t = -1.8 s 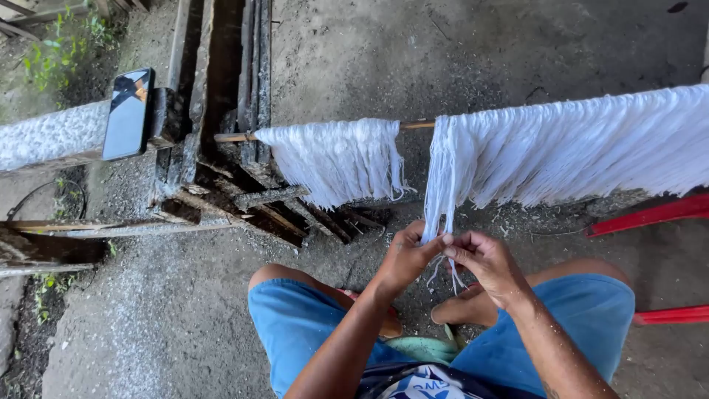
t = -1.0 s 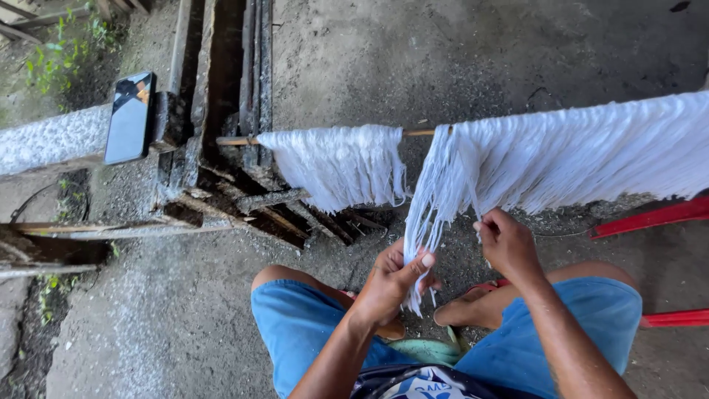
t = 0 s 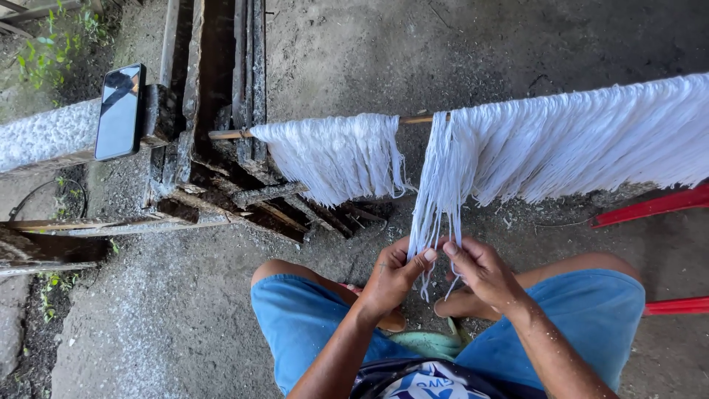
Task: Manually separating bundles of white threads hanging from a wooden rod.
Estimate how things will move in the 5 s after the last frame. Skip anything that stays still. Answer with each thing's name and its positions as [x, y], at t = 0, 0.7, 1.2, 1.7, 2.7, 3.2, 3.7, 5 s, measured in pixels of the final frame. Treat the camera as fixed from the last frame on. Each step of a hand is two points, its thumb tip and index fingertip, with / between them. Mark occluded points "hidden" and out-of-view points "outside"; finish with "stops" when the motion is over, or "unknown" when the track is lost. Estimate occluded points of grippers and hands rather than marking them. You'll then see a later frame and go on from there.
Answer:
left hand: [438, 248]/[434, 265] [450, 268]/[443, 270] [439, 244]/[431, 245] [425, 235]/[429, 236] [435, 254]/[432, 271] [433, 266]/[425, 271] [436, 271]/[425, 269] [447, 244]/[439, 244]
right hand: [449, 244]/[435, 246] [428, 228]/[431, 238] [431, 230]/[437, 237] [457, 220]/[443, 219] [446, 236]/[446, 244] [440, 253]/[438, 262] [427, 260]/[426, 258] [436, 232]/[437, 232]

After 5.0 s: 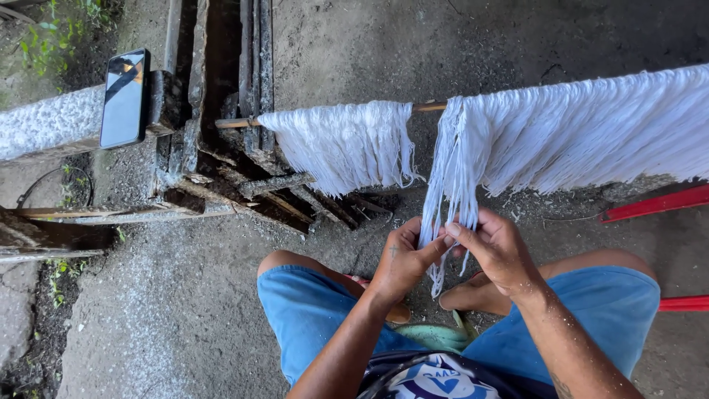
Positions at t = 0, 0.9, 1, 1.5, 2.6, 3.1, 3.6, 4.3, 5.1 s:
left hand: [457, 238]/[448, 239] [418, 224]/[421, 219] [425, 235]/[426, 237] [451, 249]/[445, 255] [458, 230]/[450, 228] [437, 236]/[434, 241] [452, 241]/[442, 244] [409, 242]/[415, 263] [431, 237]/[436, 232]
right hand: [446, 226]/[446, 226] [482, 213]/[478, 212] [484, 209]/[477, 208] [436, 213]/[441, 218] [439, 243]/[443, 241] [470, 221]/[476, 219] [444, 232]/[439, 226] [480, 200]/[487, 196] [426, 224]/[431, 229]

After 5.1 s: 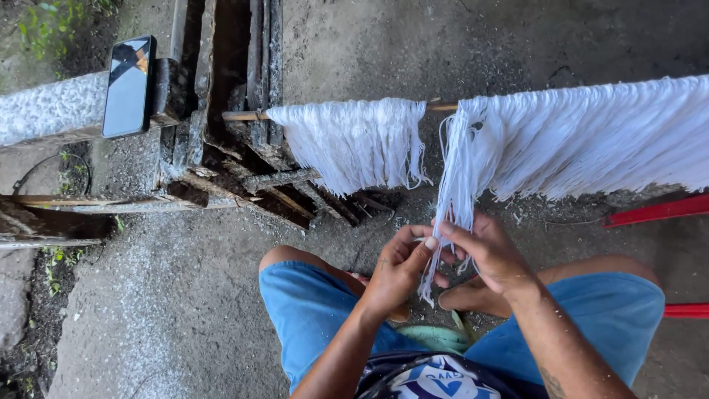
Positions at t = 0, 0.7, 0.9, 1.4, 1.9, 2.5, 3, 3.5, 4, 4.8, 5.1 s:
white thread bundle: [458, 188] [463, 181] [471, 177] [473, 178] [461, 185] [472, 185] [475, 150] [462, 148] [406, 178] [409, 157] [412, 155]
white thread bundle: hidden hidden hidden hidden hidden hidden hidden hidden [458, 162] [470, 176] [478, 179]
left hand: [440, 239]/[444, 233] [429, 239]/[429, 242] [423, 243]/[424, 244] [406, 243]/[405, 252] [428, 256]/[424, 262] [450, 281]/[446, 296] [389, 141]/[387, 119] [393, 132]/[402, 98] [409, 138]/[407, 102] [436, 185]/[439, 181] [444, 184]/[445, 179]
right hand: [435, 225]/[439, 230] [459, 206]/[456, 212] [464, 212]/[452, 213] [472, 213]/[467, 216] [431, 240]/[429, 247] [464, 240]/[465, 247] [450, 205]/[446, 188] [464, 118]/[460, 117] [434, 196]/[426, 198] [454, 228]/[443, 248] [471, 229]/[455, 240]

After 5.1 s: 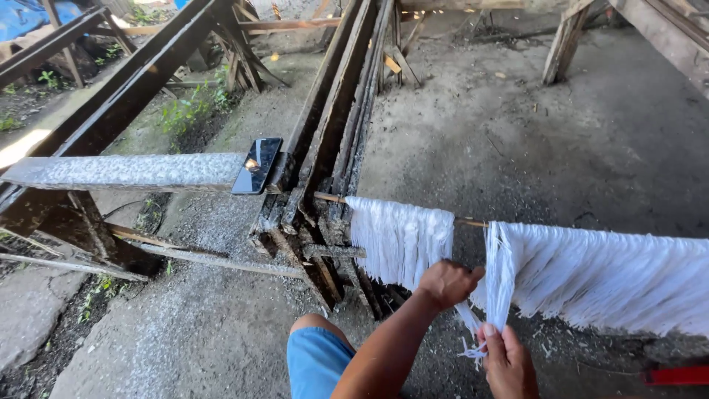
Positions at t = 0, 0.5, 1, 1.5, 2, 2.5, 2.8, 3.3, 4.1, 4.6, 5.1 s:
white thread bundle: [443, 253] [438, 250] [440, 238] stops
white thread bundle: [498, 283] [502, 290] [477, 277] [477, 270] [468, 274] [469, 276] [474, 280] [468, 272] [475, 280] stops
left hand: [469, 284]/[470, 279] [460, 278]/[466, 272] [484, 295]/[481, 299] [452, 285]/[454, 291] [466, 293]/[465, 301] [454, 296]/[456, 302] [465, 316]/[459, 322] [443, 294]/[445, 298] [478, 324]/[475, 325] [463, 316]/[460, 327] [476, 335]/[470, 339]
right hand: [490, 326]/[475, 337] [490, 350]/[476, 354] [494, 304]/[491, 301] [519, 296]/[514, 299] [482, 303]/[483, 307] [504, 325]/[504, 328] [480, 320]/[477, 314] [504, 313]/[502, 313] [467, 333]/[468, 340] [474, 325]/[468, 320] [477, 326]/[475, 327]

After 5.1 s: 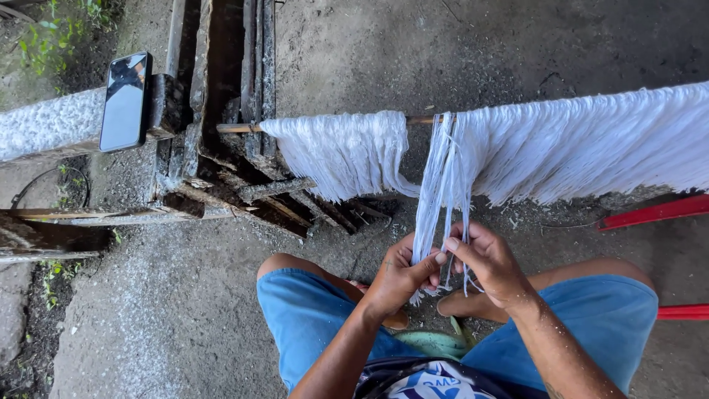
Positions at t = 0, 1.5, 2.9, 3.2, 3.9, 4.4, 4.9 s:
white thread bundle: [441, 194] [444, 196] [446, 180] [447, 184] [442, 181] stops
left hand: [450, 253]/[443, 257] [454, 251]/[452, 261] [449, 213]/[443, 216] [428, 211]/[429, 219] [432, 204]/[429, 206] [414, 217]/[419, 226] [423, 244]/[421, 253]
right hand: [449, 241]/[448, 241] [459, 223]/[447, 217] [444, 226]/[444, 219] [470, 216]/[468, 216] [458, 207]/[457, 207] [474, 203]/[475, 213] [453, 216]/[457, 218]

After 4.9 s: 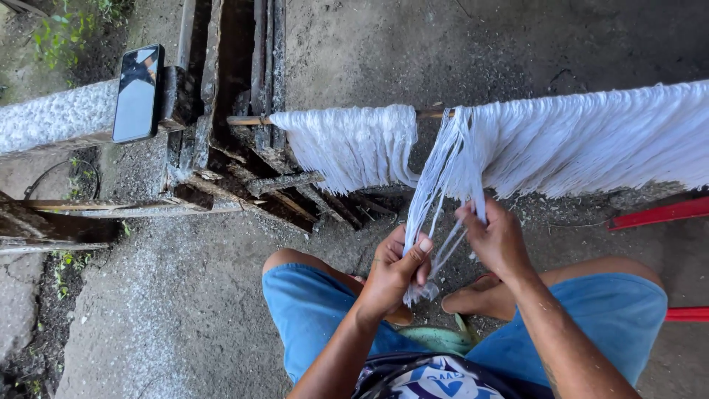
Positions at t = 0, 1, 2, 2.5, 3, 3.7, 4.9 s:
left hand: [430, 240]/[428, 249] [460, 259]/[451, 259] [446, 254]/[442, 259] [397, 214]/[404, 216] [415, 228]/[419, 238] [445, 229]/[441, 234] [424, 243]/[429, 237]
right hand: [460, 213]/[465, 215] [444, 223]/[443, 221] [457, 207]/[454, 212] [453, 218]/[452, 217] [461, 219]/[464, 225] [444, 238]/[447, 242] [455, 223]/[448, 220]

